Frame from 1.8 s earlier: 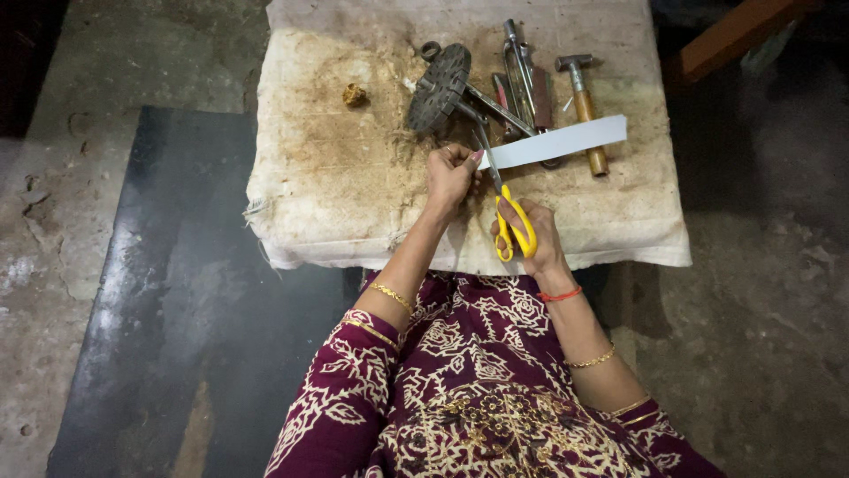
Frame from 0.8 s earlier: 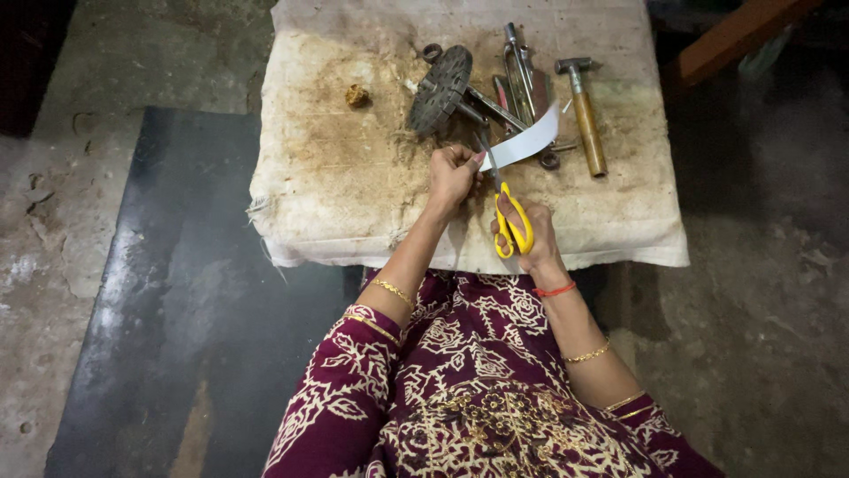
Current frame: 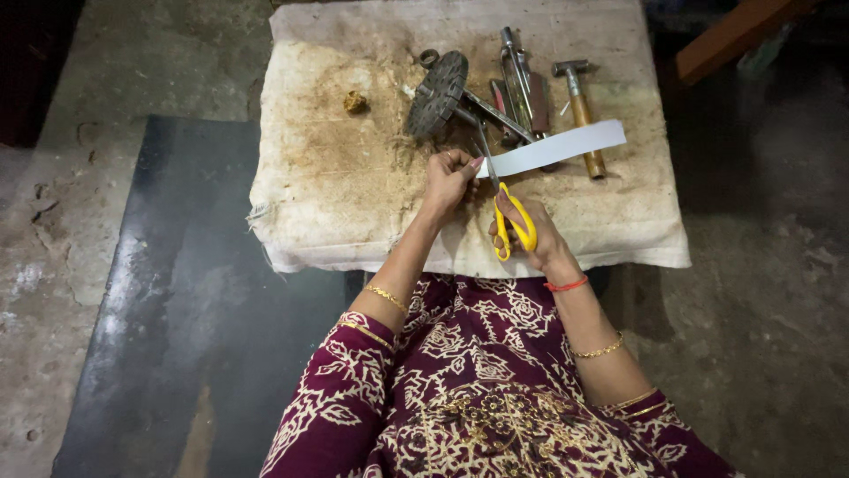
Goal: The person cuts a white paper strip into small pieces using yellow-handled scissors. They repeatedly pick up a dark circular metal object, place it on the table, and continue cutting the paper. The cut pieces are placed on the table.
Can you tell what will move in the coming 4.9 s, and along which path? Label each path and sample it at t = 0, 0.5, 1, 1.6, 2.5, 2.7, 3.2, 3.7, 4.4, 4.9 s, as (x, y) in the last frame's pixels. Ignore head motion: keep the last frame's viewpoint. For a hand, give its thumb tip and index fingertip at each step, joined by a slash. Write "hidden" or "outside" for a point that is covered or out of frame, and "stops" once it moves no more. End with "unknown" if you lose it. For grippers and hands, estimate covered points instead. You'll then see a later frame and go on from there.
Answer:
long white paper strip: (553, 149) (536, 147) (548, 154) (539, 146) (523, 144) (528, 143) (541, 128) (541, 131) (527, 146) (544, 129)
right hand: (503, 192)/(499, 218) (503, 195)/(498, 213) (503, 192)/(500, 217) (499, 198)/(497, 222) (500, 205)/(502, 217) (498, 205)/(501, 219) (502, 209)/(505, 227) (498, 197)/(500, 213) (497, 198)/(499, 213) (496, 218)/(502, 213)

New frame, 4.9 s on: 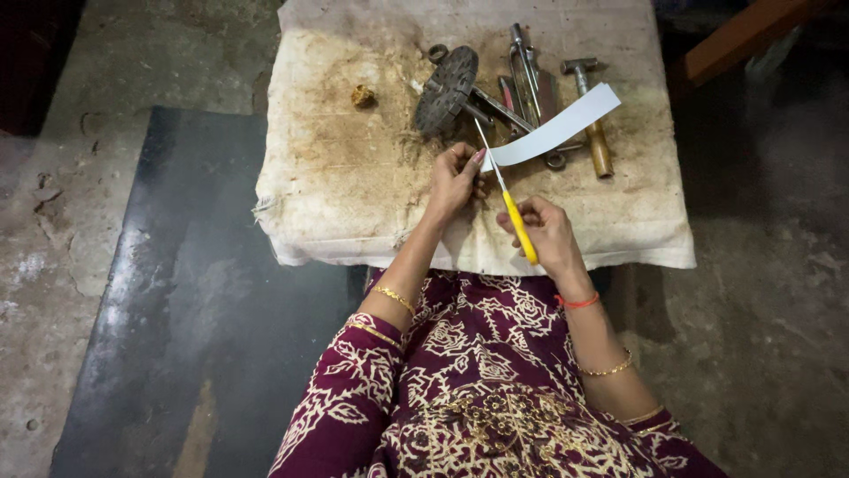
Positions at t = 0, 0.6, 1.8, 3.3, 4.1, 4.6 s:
yellow-handled scissors: (508, 199) (506, 195) (532, 214) (561, 194) (585, 185) (585, 185)
long white paper strip: (554, 131) (556, 136) (557, 164) stops
small white paper piece: hidden hidden (471, 159) (495, 167) (480, 145) (512, 125)
small white paper piece: hidden hidden (480, 168) (498, 175) (497, 165) (496, 158)
left hand: (483, 152)/(480, 164) (483, 159)/(485, 167) (473, 157)/(471, 166) (495, 172)/(495, 164) (466, 149)/(459, 133) (451, 119)/(427, 67)
right hand: (503, 220)/(508, 215) (493, 220)/(515, 201) (545, 240)/(541, 231) (560, 209)/(568, 187) (490, 150)/(491, 139) (514, 131)/(517, 123)

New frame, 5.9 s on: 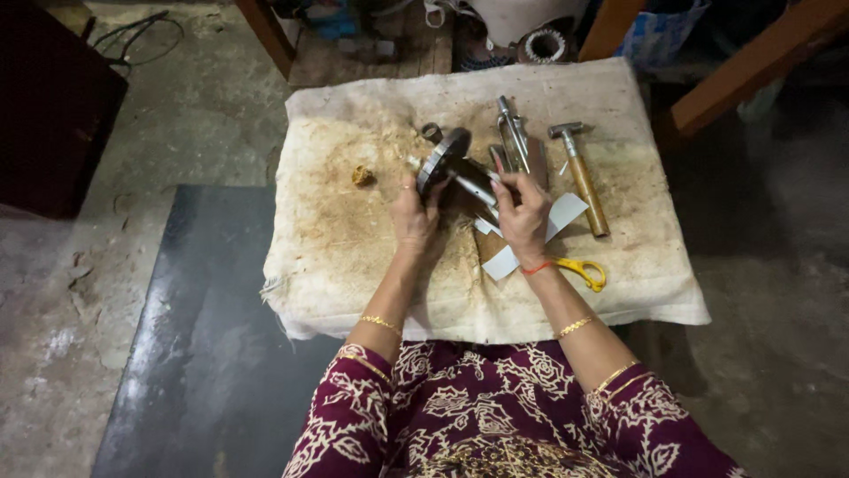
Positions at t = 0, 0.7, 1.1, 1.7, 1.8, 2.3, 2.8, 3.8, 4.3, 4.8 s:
dark circular metal stator with shaft: (443, 162) (426, 162) (431, 161) (429, 159) (431, 160) (440, 161) (443, 163) (467, 175) stops
small white paper piece: (495, 178) (439, 148) (443, 147) (440, 151) (442, 148) (452, 153) hidden hidden hidden hidden
left hand: (436, 183)/(421, 175) (429, 177)/(415, 173) (431, 179)/(416, 175) (430, 180)/(417, 172) (430, 180)/(418, 175) (434, 182)/(422, 180) (439, 181)/(425, 183) (458, 204)/(449, 166) (463, 196)/(468, 161) (464, 193)/(470, 159)
right hand: (497, 181)/(501, 179) (439, 146)/(442, 142) (444, 144)/(448, 143) (443, 148)/(442, 141) (447, 150)/(449, 134) (456, 163)/(460, 147) (459, 173)/(464, 149) (467, 208)/(488, 180) (458, 211)/(485, 177) (458, 207)/(484, 176)

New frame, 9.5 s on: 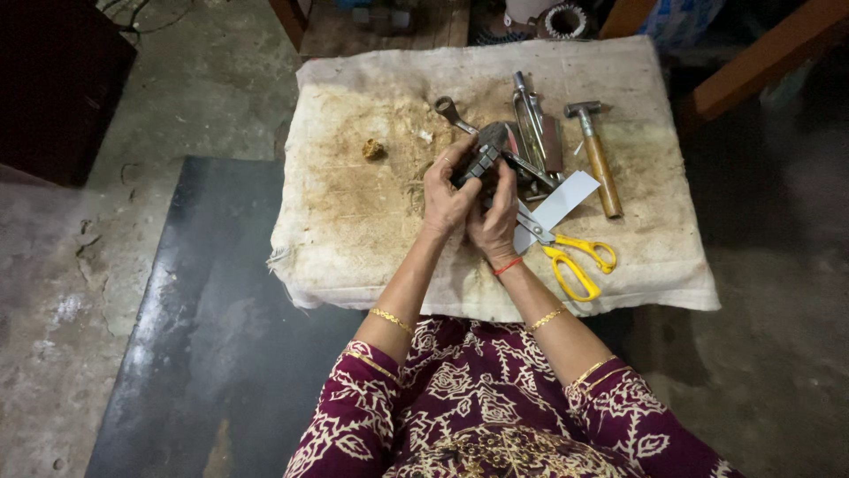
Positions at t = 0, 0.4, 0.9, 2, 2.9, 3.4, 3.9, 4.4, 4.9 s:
dark circular metal stator with shaft: (482, 155) (484, 157) (484, 159) (481, 159) (474, 176) stops
small white paper piece: hidden hidden hidden hidden (491, 219) (491, 219) (491, 219) (495, 225) (490, 240)
left hand: (472, 183)/(474, 140) (475, 185)/(480, 148) (476, 186)/(481, 144) (476, 186)/(484, 147) (462, 237)/(450, 217) (505, 236)/(485, 212) (489, 239)/(481, 215) (492, 234)/(485, 217) (494, 240)/(490, 235)
right hand: (469, 188)/(500, 157) (467, 192)/(494, 164) (461, 194)/(491, 167) (460, 198)/(498, 168) (542, 237)/(546, 230) (537, 244)/(543, 236) (539, 245)/(546, 237) (545, 243)/(555, 231) (500, 238)/(501, 224)

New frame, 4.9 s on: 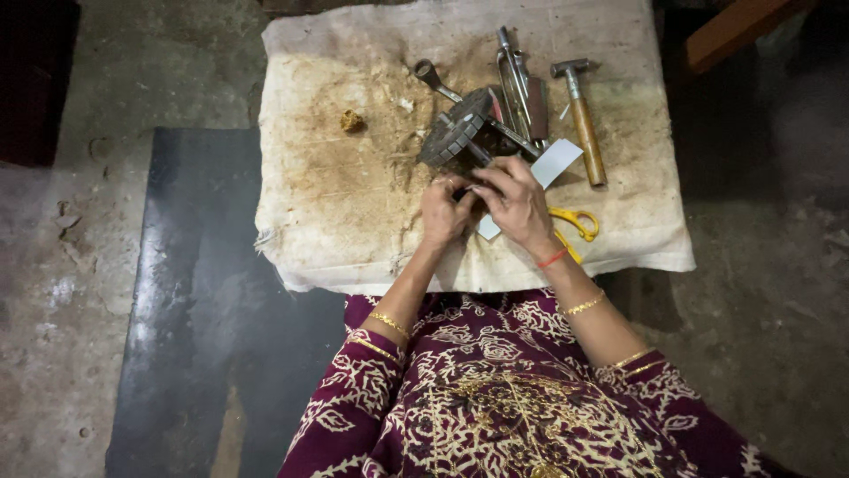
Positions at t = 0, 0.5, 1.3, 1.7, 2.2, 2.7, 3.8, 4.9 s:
long white paper strip: (531, 189) (531, 189) (531, 189) (531, 189) (531, 189) (531, 189) (559, 148) (552, 154)
small white paper piece: (470, 189) (493, 174) (503, 164) (494, 163) (494, 161) (468, 201) (464, 194) (468, 180)
left hand: (475, 191)/(471, 186) (482, 193)/(476, 191) (435, 201)/(432, 183) (340, 127)/(331, 119) (349, 137)/(338, 119) (467, 201)/(469, 209) (458, 193)/(458, 195) (468, 179)/(467, 176)
right hand: (480, 188)/(481, 173) (496, 170)/(499, 173) (509, 164)/(510, 163) (504, 164)/(506, 163) (503, 163)/(505, 164) (476, 205)/(473, 199) (583, 134)/(594, 135) (513, 177)/(517, 172)

